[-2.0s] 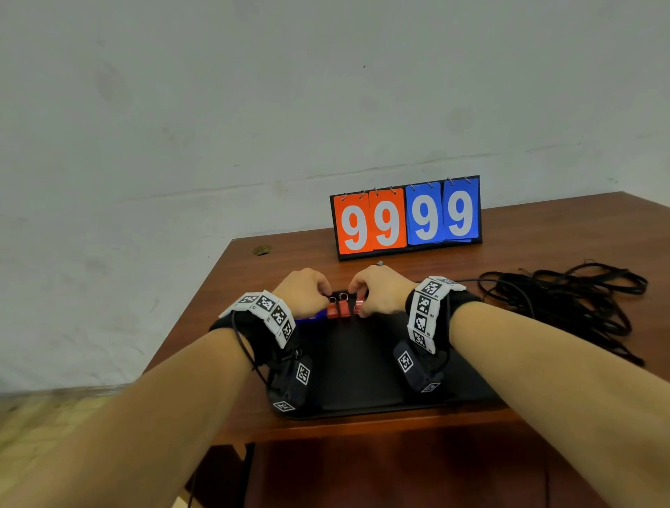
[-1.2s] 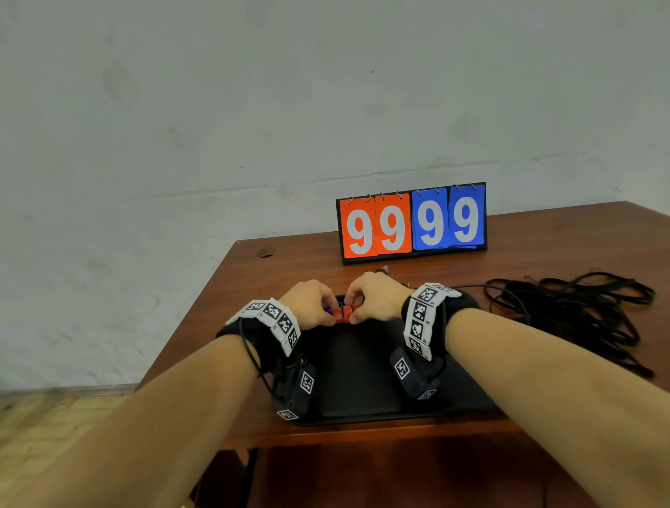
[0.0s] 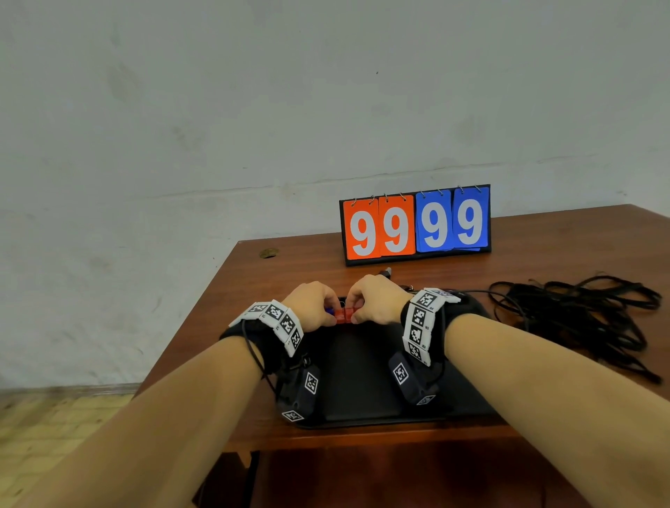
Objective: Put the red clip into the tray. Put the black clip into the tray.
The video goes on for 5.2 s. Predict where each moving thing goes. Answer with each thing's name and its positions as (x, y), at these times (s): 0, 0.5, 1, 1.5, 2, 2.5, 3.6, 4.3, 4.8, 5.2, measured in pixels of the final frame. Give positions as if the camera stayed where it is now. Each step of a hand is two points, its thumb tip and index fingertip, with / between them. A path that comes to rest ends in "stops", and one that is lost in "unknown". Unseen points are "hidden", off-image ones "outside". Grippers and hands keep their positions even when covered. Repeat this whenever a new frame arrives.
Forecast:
black clip: hidden hidden hidden (383, 287) (365, 274) (359, 268) (374, 287) (380, 288) (382, 291) (376, 286)
black clip: hidden hidden hidden (390, 291) (404, 273) (406, 264) (411, 281) (404, 285) (410, 289) (404, 285)
left hand: (337, 320)/(339, 311) (352, 296)/(353, 285) (384, 292)/(386, 287) (382, 288)/(382, 292) (366, 279)/(373, 272) (357, 273)/(357, 257) (374, 276)/(376, 260) (372, 294)/(383, 282) (372, 288)/(386, 285) (373, 284)/(374, 276)
right hand: (351, 319)/(347, 310) (381, 285)/(374, 278) (426, 279)/(414, 271) (395, 294)/(390, 291) (406, 280)/(394, 273) (410, 266)/(405, 252) (401, 268)/(403, 259) (408, 276)/(404, 271) (417, 287)/(407, 279) (413, 274)/(406, 266)

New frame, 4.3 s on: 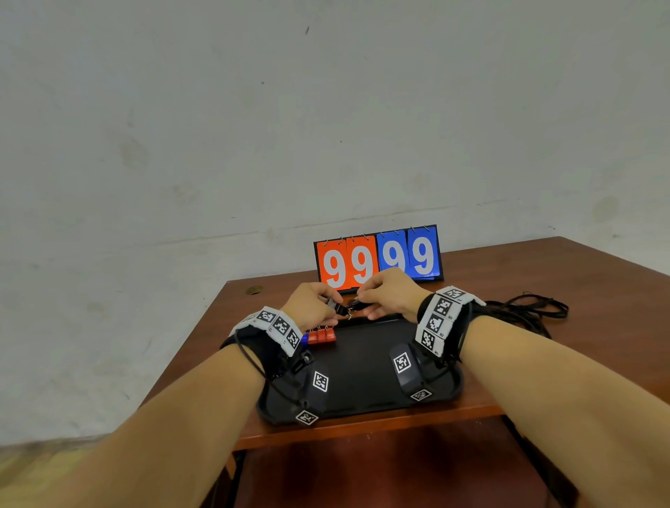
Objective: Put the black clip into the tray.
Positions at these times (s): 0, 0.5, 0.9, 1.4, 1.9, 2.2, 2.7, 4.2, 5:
black clip: (339, 308) (343, 312) (340, 310) (341, 315) (345, 326) (347, 325) (343, 331) (338, 334) (340, 336)
black clip: (358, 305) (365, 309) (362, 307) (355, 309) (354, 318) (357, 321) (354, 331) (345, 331) (348, 334)
left hand: (334, 313)/(341, 303) (335, 310)/(346, 306) (337, 307)/(338, 301) (340, 317)/(343, 311) (345, 325)/(347, 320) (345, 332)/(346, 317) (343, 340)/(345, 322) (337, 340)/(336, 327) (328, 307)/(331, 307)
right hand: (360, 297)/(358, 293) (369, 306)/(363, 301) (368, 298)/(364, 292) (361, 306)/(351, 303) (361, 316)/(348, 310) (359, 327)/(348, 311) (358, 337)/(345, 316) (342, 337)/(340, 323) (357, 301)/(353, 293)

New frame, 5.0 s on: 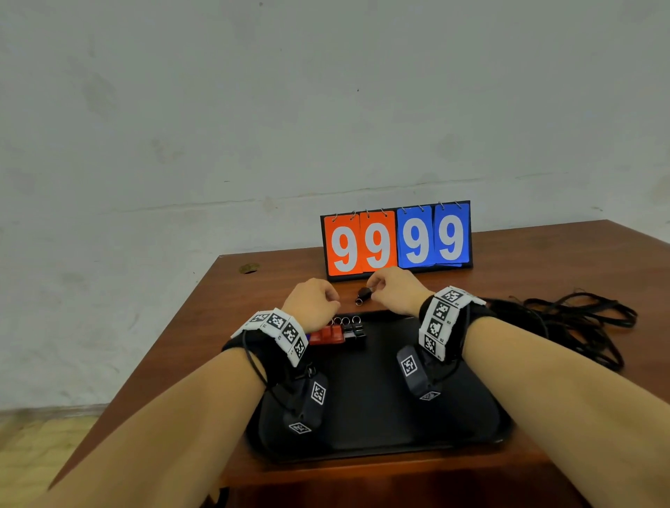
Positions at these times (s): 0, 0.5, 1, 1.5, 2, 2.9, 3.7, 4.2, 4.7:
black clip: (363, 295) (359, 296) (358, 288) (379, 293) (386, 296) (375, 304) (376, 313) (365, 305) (372, 330)
left hand: (337, 300)/(340, 299) (325, 298)/(329, 296) (323, 292)/(328, 287) (385, 312)/(381, 289) (389, 310)/(385, 295) (387, 316)/(379, 300) (364, 309)/(371, 297) (311, 323)/(319, 317) (315, 340)/(318, 325)
right hand: (373, 294)/(367, 282) (366, 298)/(351, 290) (362, 296)/(348, 289) (379, 286)/(375, 283) (385, 294)/(385, 286) (375, 299)/(375, 304) (375, 304)/(371, 301) (362, 313)/(362, 301) (372, 338)/(370, 322)

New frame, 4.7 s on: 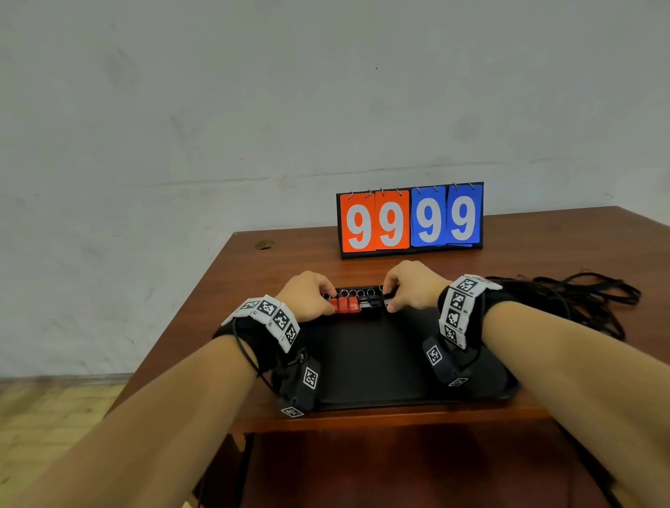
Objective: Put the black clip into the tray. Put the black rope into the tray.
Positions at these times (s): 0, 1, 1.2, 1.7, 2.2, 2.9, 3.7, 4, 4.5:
black rope: (574, 301) (574, 301) (574, 301) (574, 301) (574, 301) (574, 318) (604, 270) (613, 249) (613, 234)
left hand: (334, 309)/(336, 295) (327, 310)/(332, 300) (328, 309)/(332, 299) (355, 287)/(361, 282) (527, 303)/(529, 300) (525, 340)/(540, 334) (601, 251)/(605, 248) (573, 259)/(575, 237) (548, 277)/(555, 293)
right hand: (387, 308)/(385, 294) (383, 313)/(374, 294) (383, 314)/(375, 292) (410, 299)/(404, 279) (624, 315)/(609, 293) (604, 333)/(587, 314) (585, 284)/(579, 289) (634, 222)/(607, 235) outside

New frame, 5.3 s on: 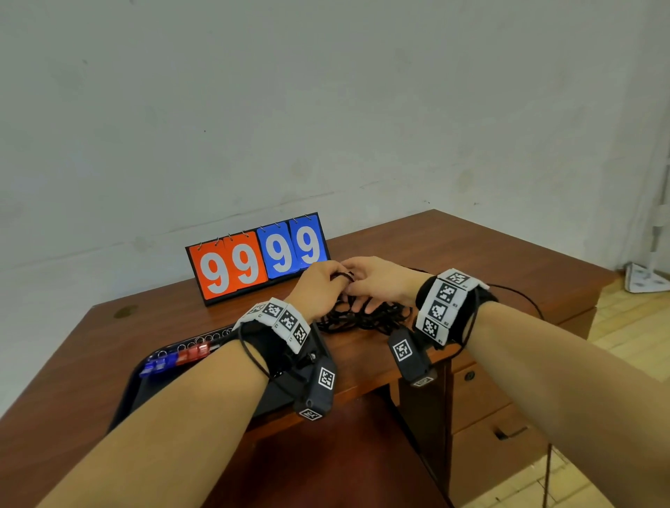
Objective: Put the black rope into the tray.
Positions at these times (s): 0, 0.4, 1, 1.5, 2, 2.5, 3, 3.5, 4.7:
black rope: (345, 278) (342, 254) (311, 277) (217, 305) (113, 358) (79, 383) (87, 369) (128, 388) (153, 430)
left hand: (345, 273)/(351, 278) (327, 272)/(327, 280) (305, 286)/(311, 274) (247, 292)/(256, 280) (179, 310)/(185, 308) (152, 321)/(153, 315) (86, 351)/(93, 350) (81, 392)/(83, 394) (108, 410)/(109, 414)
right hand: (346, 288)/(336, 277) (367, 246)/(357, 252) (344, 281)/(339, 262) (267, 282)/(270, 295) (198, 306)/(196, 318) (162, 321)/(155, 313) (221, 316)/(219, 318) (295, 319)/(293, 325) (323, 335)/(321, 340)

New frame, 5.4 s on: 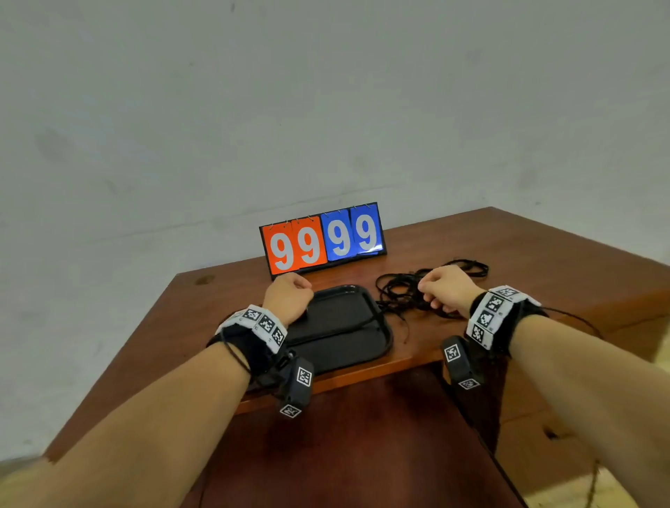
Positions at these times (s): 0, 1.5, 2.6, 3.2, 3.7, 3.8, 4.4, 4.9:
black rope: (406, 290) (430, 280) (400, 225) (390, 235) (388, 250) (388, 251) (386, 286) (436, 260)
tangled bunch of black ropes: (417, 289) (417, 289) (417, 289) (417, 289) (417, 289) (466, 262) (474, 258) (477, 254)
left hand: (309, 291)/(314, 288) (411, 293)/(412, 293) (352, 223)/(356, 221) (302, 239)/(311, 236) (291, 240)/(297, 238) (291, 240)/(297, 238) (325, 238)/(331, 238) (428, 261)/(429, 262)
right hand: (422, 285)/(420, 290) (434, 294)/(425, 290) (425, 236)/(416, 237) (460, 242)/(451, 241) (464, 270)/(456, 258) (462, 275)/(459, 259) (453, 267)/(448, 262) (432, 256)/(424, 251)

